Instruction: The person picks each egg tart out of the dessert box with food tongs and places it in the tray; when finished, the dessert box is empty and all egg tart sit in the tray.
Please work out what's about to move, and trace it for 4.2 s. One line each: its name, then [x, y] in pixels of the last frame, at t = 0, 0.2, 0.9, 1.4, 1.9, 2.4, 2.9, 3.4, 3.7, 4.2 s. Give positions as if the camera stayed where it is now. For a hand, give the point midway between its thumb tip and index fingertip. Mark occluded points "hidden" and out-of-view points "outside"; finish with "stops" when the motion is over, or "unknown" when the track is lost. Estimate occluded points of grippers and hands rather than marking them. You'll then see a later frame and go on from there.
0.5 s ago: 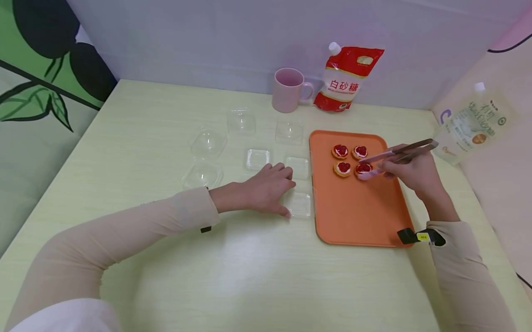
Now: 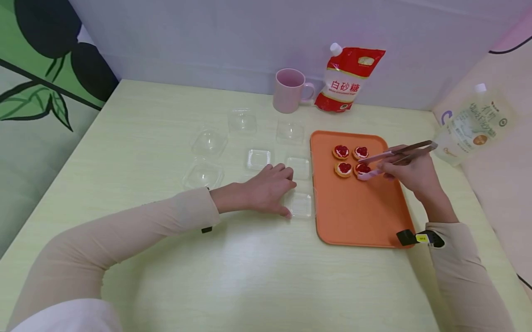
pink-tipped metal food tongs: [397, 157] [399, 157] [413, 153] [422, 149] [405, 138] [398, 135] [408, 146] [412, 163] [413, 168] [415, 170]
right hand: [373, 158] [373, 158] [383, 153] [405, 142] [404, 139] [392, 132] [399, 140] [402, 164] [403, 168] [412, 166]

